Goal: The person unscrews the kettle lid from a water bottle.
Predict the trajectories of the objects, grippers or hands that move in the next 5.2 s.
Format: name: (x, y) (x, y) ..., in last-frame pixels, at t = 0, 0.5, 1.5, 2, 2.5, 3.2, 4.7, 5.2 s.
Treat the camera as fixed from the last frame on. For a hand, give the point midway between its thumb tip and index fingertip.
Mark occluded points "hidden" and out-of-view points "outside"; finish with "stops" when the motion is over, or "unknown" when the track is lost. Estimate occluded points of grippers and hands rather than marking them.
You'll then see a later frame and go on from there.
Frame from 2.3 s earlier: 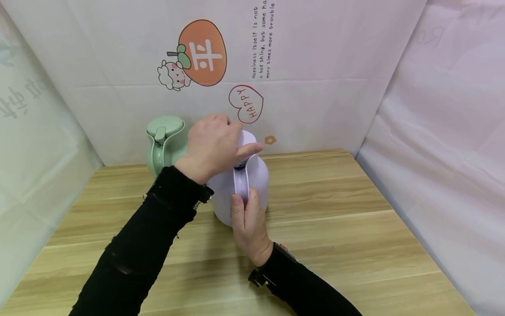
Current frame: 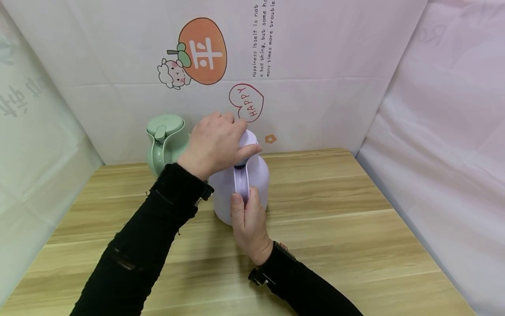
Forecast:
left hand: (253, 144) (254, 142) (254, 133) (253, 142) (254, 143) (256, 143) stops

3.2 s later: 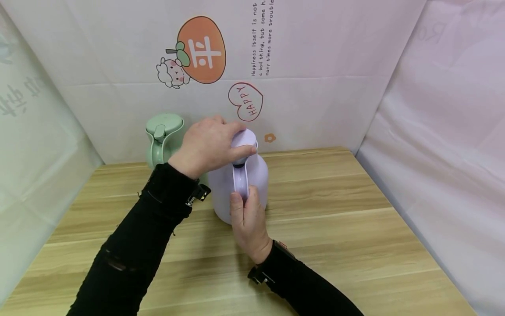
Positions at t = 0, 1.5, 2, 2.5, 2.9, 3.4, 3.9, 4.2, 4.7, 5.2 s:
purple kettle lid: (241, 141) (240, 141) (240, 142) (241, 141) (241, 140) (240, 137) (237, 128) (235, 125) (225, 122) (212, 130)
left hand: (255, 142) (257, 137) (256, 139) (255, 140) (254, 140) (253, 135) (248, 122) (242, 114) (223, 108) (205, 117)

